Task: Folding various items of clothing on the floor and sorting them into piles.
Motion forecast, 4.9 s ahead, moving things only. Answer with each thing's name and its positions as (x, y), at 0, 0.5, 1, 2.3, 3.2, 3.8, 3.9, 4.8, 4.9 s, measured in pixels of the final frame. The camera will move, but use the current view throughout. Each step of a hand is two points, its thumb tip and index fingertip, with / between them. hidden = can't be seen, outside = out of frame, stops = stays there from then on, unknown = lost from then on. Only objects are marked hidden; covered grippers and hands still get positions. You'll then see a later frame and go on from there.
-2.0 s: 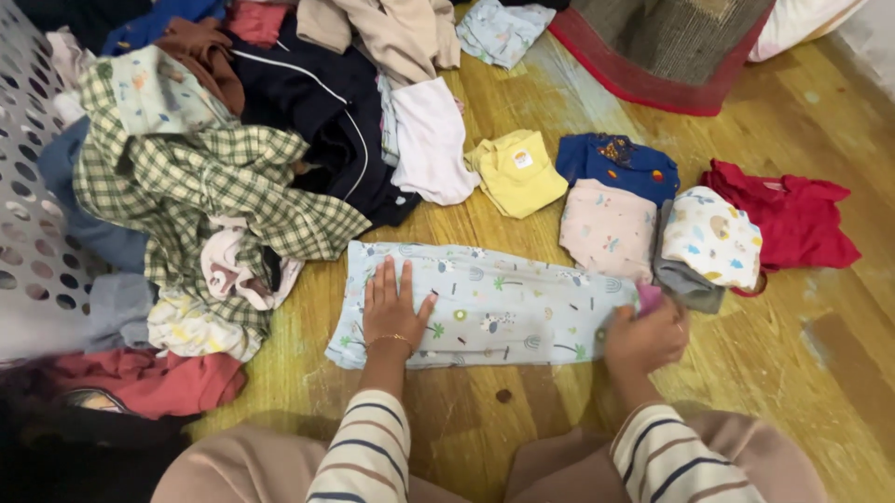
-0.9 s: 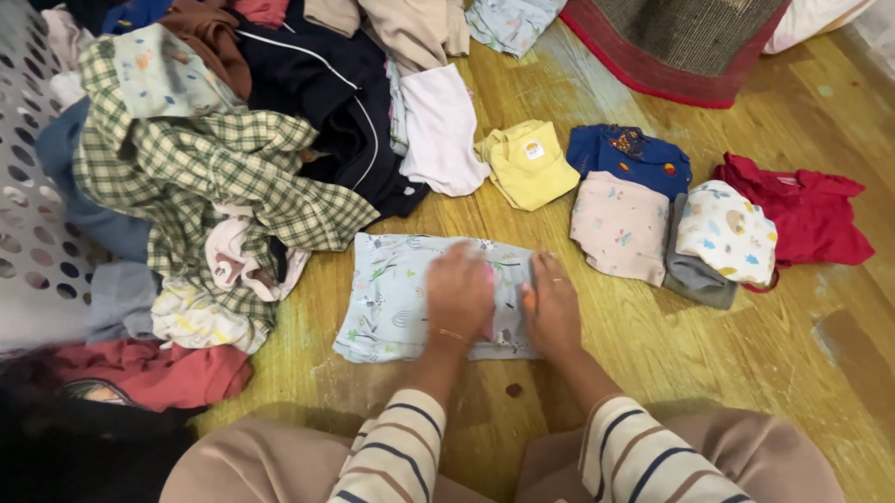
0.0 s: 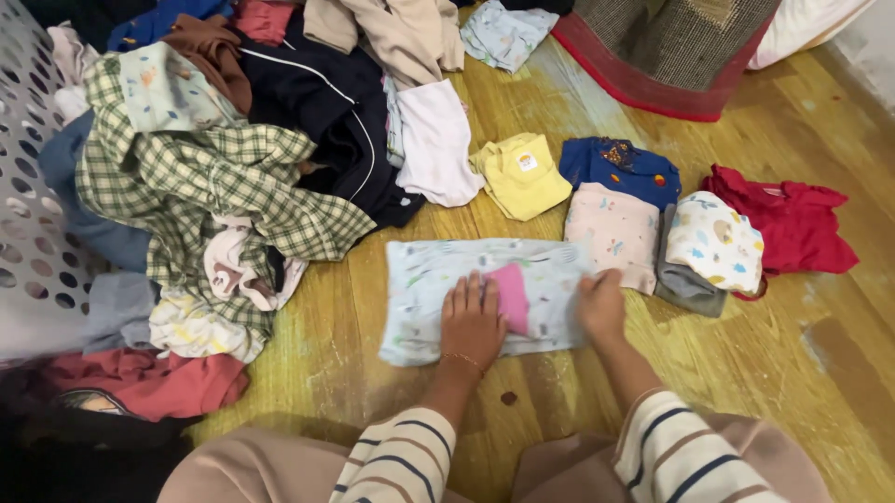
light blue patterned baby pants: (485, 299) (471, 289) (469, 290) (511, 274) (517, 267) (531, 266) (523, 268) stops
left hand: (504, 315)/(490, 279) (446, 262)/(464, 276) (429, 265)/(423, 258) (482, 256)/(461, 260) (513, 277)/(498, 238) (371, 250)/(344, 233) (340, 259)/(316, 248) (269, 284)/(264, 264) (267, 278)/(263, 265)
right hand: (582, 278)/(599, 280) (478, 261)/(500, 236) (452, 264)/(452, 253) (555, 253)/(566, 258) (526, 268)/(537, 239) (456, 243)/(463, 225) (429, 251)/(432, 240) (289, 248)/(297, 240) (293, 251)/(302, 246)

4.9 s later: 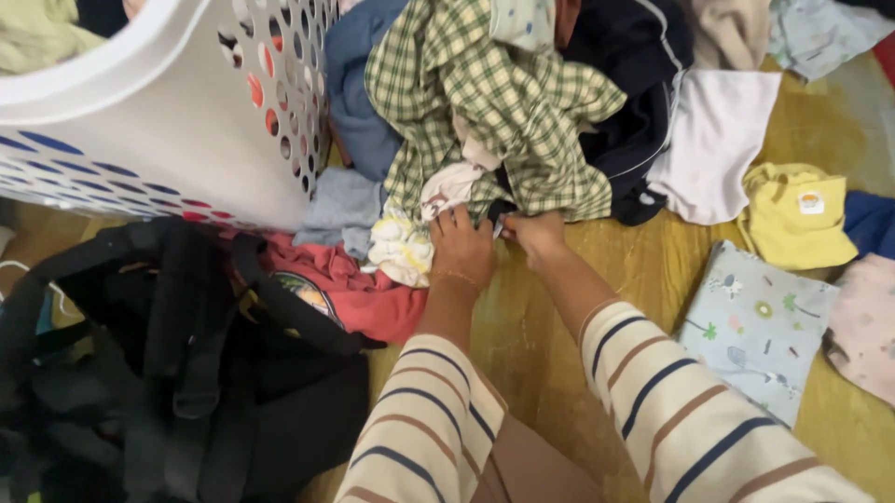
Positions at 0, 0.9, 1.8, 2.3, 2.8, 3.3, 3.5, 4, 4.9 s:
pink patterned long-sleeve baby shirt: (502, 226) (595, 289) (664, 269) (750, 174) (840, 189) (837, 246) (719, 347) (735, 360) (746, 373)
left hand: (483, 239)/(482, 223) (552, 243)/(540, 249) (678, 227)/(671, 208) (836, 89)/(840, 65) unknown
right hand: (502, 217)/(510, 214) (605, 270)/(590, 260) (695, 213)/(660, 218) (749, 191)/(806, 118) outside outside (865, 422)/(839, 398) (830, 397)/(860, 410) (826, 423)/(822, 427)

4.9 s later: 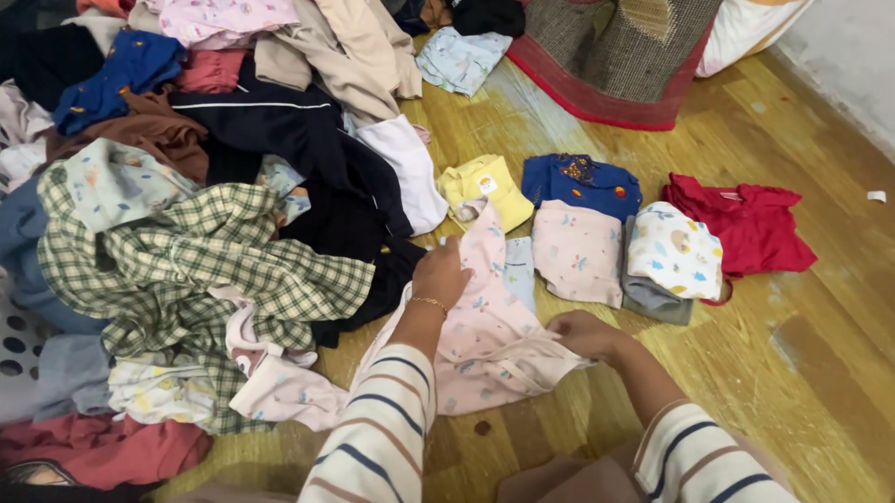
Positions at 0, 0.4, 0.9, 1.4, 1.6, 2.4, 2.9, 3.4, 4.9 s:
pink patterned long-sleeve baby shirt: (482, 335) (491, 313) (472, 169) (488, 164) (484, 256) (491, 313) (482, 294) (490, 290) (478, 287)
left hand: (470, 274)/(455, 246) (430, 234)/(425, 238) (324, 93)/(340, 95) (363, 102)/(348, 92) (390, 279)/(388, 269) (404, 334)/(399, 336) (391, 255)/(394, 242) (412, 299)/(382, 278) (445, 332)/(431, 291)
right hand: (542, 344)/(548, 347) (549, 274)/(557, 279) (617, 122)/(607, 118) (624, 171)/(623, 144) (593, 310)/(585, 287) (592, 401)/(593, 381) (579, 334)/(579, 331) (575, 310)/(578, 305) (429, 235)/(391, 212)

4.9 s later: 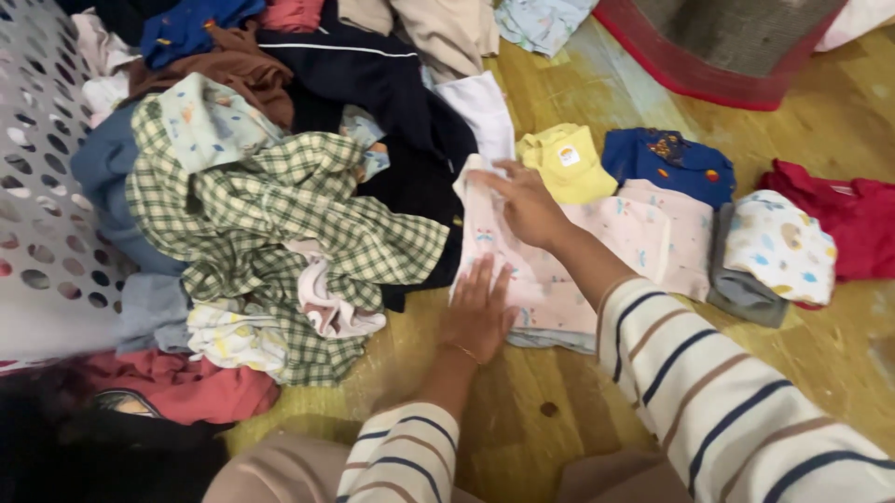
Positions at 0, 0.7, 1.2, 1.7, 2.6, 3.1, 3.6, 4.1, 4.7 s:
pink patterned long-sleeve baby shirt: (559, 265) (561, 277) (565, 270) (573, 271) (570, 270) (561, 267) (558, 257) (556, 283) (559, 285)
left hand: (516, 309)/(506, 265) (480, 289)/(464, 264) (474, 290)/(475, 284) (509, 323)/(492, 320) (501, 292)/(485, 295) (504, 203)/(486, 192) (496, 176)/(489, 185) (470, 229)/(465, 231) (489, 246)/(479, 247)
right hand: (512, 204)/(473, 175) (515, 223)/(526, 214) (599, 294)/(578, 283) (619, 342)/(610, 317) (551, 263)/(556, 268) (623, 209)/(629, 189) (636, 216)/(642, 205) (650, 296)/(648, 282) (631, 250)/(618, 225)

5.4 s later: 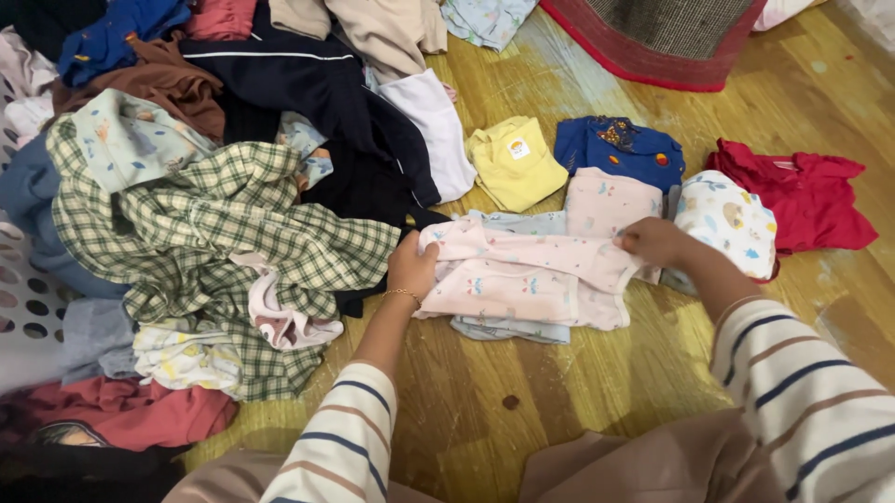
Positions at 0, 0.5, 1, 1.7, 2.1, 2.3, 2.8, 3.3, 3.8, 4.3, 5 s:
pink patterned long-sleeve baby shirt: (520, 272) (510, 275) (497, 270) (512, 272) (526, 267) (521, 262) (510, 260) (520, 287) (526, 297) (520, 291) (514, 280)
left hand: (436, 243)/(428, 245) (453, 227)/(453, 225) (453, 241)/(445, 224) (441, 228)/(421, 208) (475, 195)/(441, 191) (469, 189)/(446, 190) (448, 148)/(430, 136) (489, 273)/(489, 247) (454, 333)/(475, 302) (433, 254)/(417, 258) (412, 226)/(407, 237)
right hand: (615, 244)/(623, 246) (495, 190)/(494, 231) (491, 188)/(498, 189) (537, 212)/(532, 212) (592, 238)/(599, 238) (599, 238)/(627, 231) (614, 250)/(616, 241) (547, 230)/(521, 231) (542, 331)/(531, 322) (531, 313)/(515, 312) (615, 264)/(623, 275)

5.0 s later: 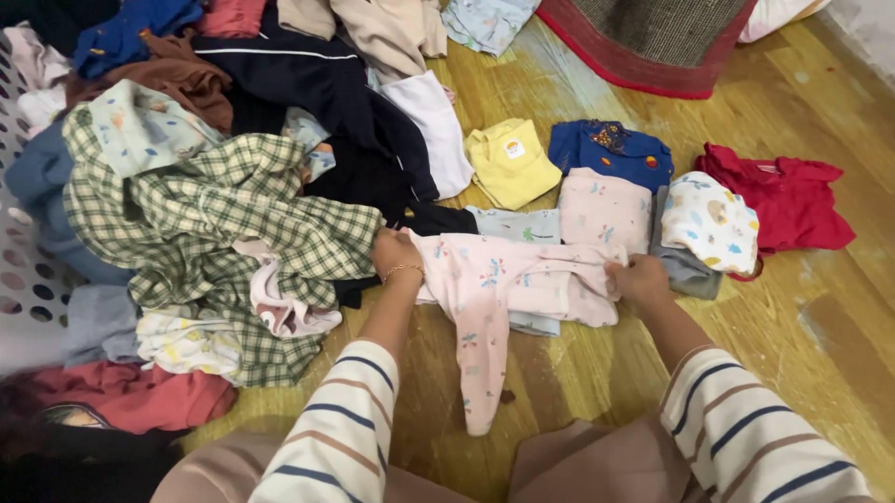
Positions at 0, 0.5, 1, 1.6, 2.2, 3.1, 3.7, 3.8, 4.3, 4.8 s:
left hand: (405, 225)/(401, 237) (449, 250)/(438, 247) (459, 225)/(444, 217) (493, 265)/(498, 241) (444, 336)/(462, 312) (453, 272)/(467, 258) (476, 236)/(462, 234) (465, 233)/(454, 232) (449, 230)/(444, 233) (468, 276)/(474, 262)
right hand: (606, 264)/(614, 275) (618, 236)/(617, 248) (611, 244)/(630, 235) (556, 291)/(555, 277) (484, 347)/(475, 333) (512, 243)/(529, 246) (566, 233)/(569, 237) (565, 243)/(570, 240) (566, 259)/(574, 269) (572, 251)/(577, 253)

